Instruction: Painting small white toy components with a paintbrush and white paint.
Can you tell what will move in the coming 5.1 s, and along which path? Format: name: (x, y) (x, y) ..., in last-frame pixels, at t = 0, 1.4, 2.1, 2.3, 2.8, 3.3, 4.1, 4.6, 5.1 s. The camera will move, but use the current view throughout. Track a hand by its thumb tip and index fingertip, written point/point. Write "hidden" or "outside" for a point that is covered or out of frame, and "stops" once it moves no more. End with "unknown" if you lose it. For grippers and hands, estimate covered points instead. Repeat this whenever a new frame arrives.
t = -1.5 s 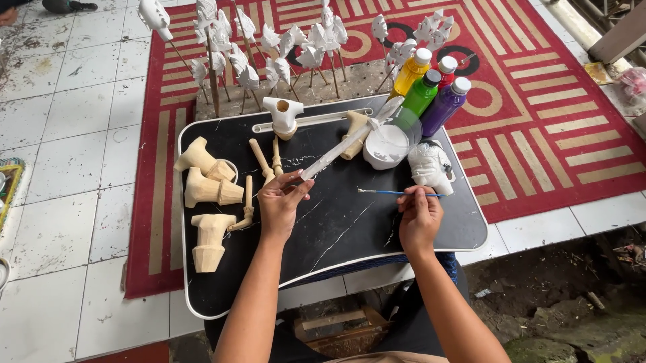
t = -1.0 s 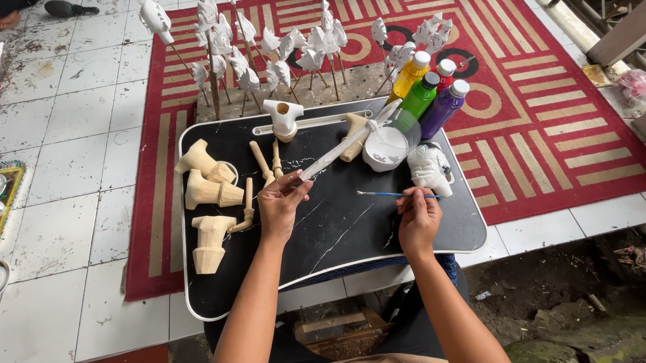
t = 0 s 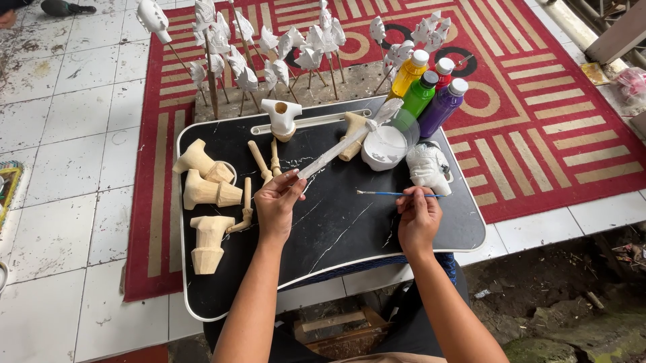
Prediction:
thin blue paintbrush: (399, 194) (408, 128) (408, 129) (421, 124) (382, 167) (366, 171) (367, 168) (360, 172) (378, 164)
right hand: (420, 190)/(408, 193) (420, 114)/(410, 124) (413, 117)/(406, 125) (435, 113)/(423, 121) (395, 165)/(380, 168) (377, 167)/(363, 172) (377, 165)/(363, 170) (368, 169)/(355, 173) (387, 161)/(372, 164)

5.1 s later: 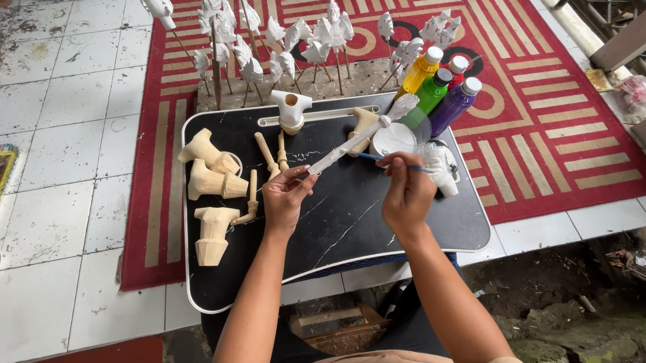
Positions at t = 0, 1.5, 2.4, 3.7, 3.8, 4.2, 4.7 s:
thin blue paintbrush: (392, 161) (406, 155) (390, 166) (376, 168) (396, 158) (389, 166) (417, 153)
right hand: (401, 159)/(386, 162) (421, 156)/(404, 157) (400, 166)/(383, 169) (388, 170)/(374, 171) (405, 158)/(390, 159) (392, 167)/(379, 168) (430, 158)/(414, 157)

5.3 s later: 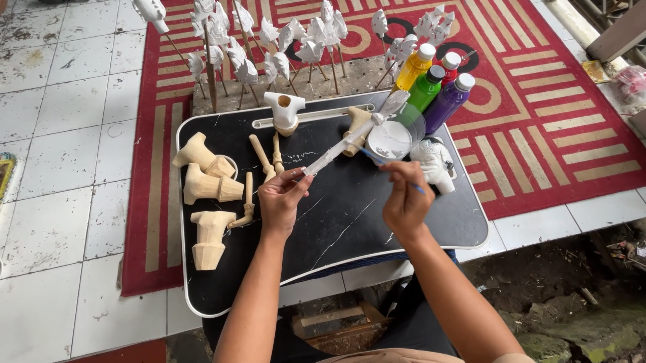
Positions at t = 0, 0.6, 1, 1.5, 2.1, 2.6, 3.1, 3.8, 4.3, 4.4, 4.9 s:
long white carved toy piece: (356, 134) (355, 134) (354, 134) (348, 133) (361, 140) (364, 142) stops
thin blue paintbrush: (391, 168) (371, 185) (408, 157) (407, 170) (389, 181) (392, 175) (354, 202) (355, 203) (380, 185) (363, 201) (420, 161)
left hand: (313, 176)/(305, 168) (312, 176)/(305, 169) (312, 176)/(305, 170) (309, 181)/(301, 176) (322, 187)/(310, 178) (325, 187)/(313, 177) stops
right hand: (399, 173)/(385, 169) (382, 192)/(368, 188) (419, 165)/(405, 161) (418, 176)/(403, 172) (400, 189)/(386, 186) (399, 176)/(385, 175) (360, 204)/(348, 205) (364, 205)/(350, 207) (389, 192)/(373, 191) (371, 206)/(357, 206) (432, 167)/(417, 167)

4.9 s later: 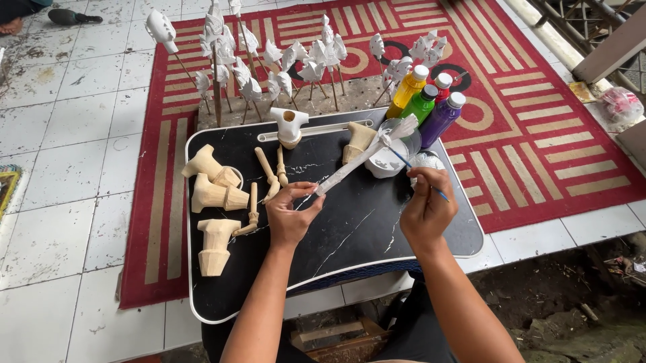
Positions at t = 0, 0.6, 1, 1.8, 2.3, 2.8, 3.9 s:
thin blue paintbrush: (414, 169) (408, 175) (373, 201) (422, 185) (444, 149) (425, 143) (463, 143)
right hand: (426, 175)/(412, 175) (417, 177)/(403, 179) (384, 204)/(370, 206) (435, 187)/(417, 189) (454, 143)/(443, 147) (427, 139)/(419, 145) (478, 140)/(460, 142)

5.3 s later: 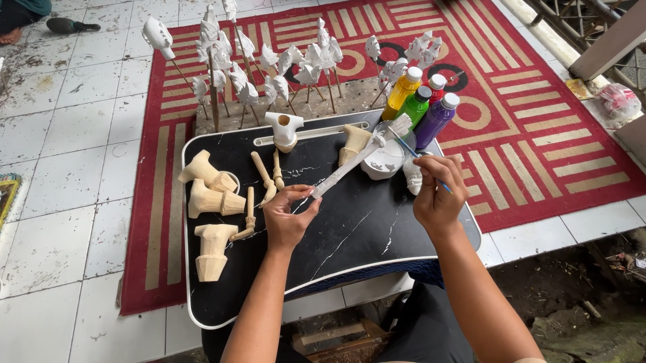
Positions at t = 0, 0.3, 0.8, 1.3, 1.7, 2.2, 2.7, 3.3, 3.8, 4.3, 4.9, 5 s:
thin blue paintbrush: (421, 160) (423, 161) (414, 167) (421, 159) (421, 161) (430, 153) (419, 160) (432, 163) (427, 164) (442, 154) (450, 153) (443, 154)
right hand: (427, 165)/(415, 161) (428, 164)/(416, 161) (418, 171)/(406, 168) (429, 161)/(415, 160) (424, 165)/(412, 163) (440, 158)/(426, 154) (428, 162)/(415, 161) (446, 166)/(430, 165) (436, 168)/(423, 168) (454, 159)/(441, 159) (462, 159)/(447, 159) (454, 160)/(440, 159)

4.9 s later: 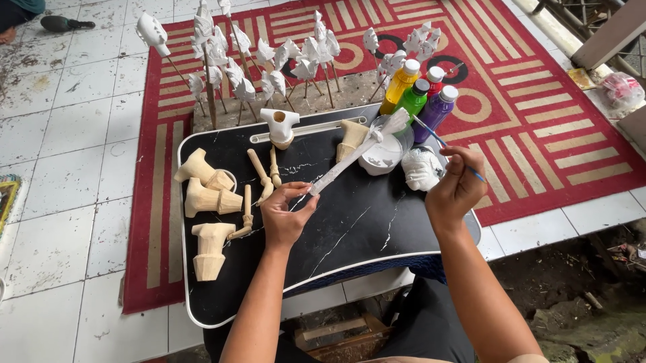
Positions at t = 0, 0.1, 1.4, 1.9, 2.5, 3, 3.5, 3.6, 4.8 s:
thin blue paintbrush: (448, 147) (440, 149) (442, 142) (446, 143) (455, 155) (443, 161) (438, 137) (432, 134) (410, 134)
left hand: (320, 196)/(310, 188) (320, 196)/(310, 188) (322, 197)/(311, 189) (321, 196)/(310, 188) (319, 194)/(308, 183) (314, 193)/(308, 185) (311, 190)/(308, 184) (310, 189)/(308, 184) (306, 187)/(306, 182)
right hand: (460, 154)/(444, 153) (452, 155)/(438, 154) (453, 147)/(439, 146) (458, 147)/(444, 147) (471, 158)/(456, 157) (457, 163)/(443, 162) (449, 132)/(435, 134) (445, 129)/(432, 132) (409, 126)/(408, 130)

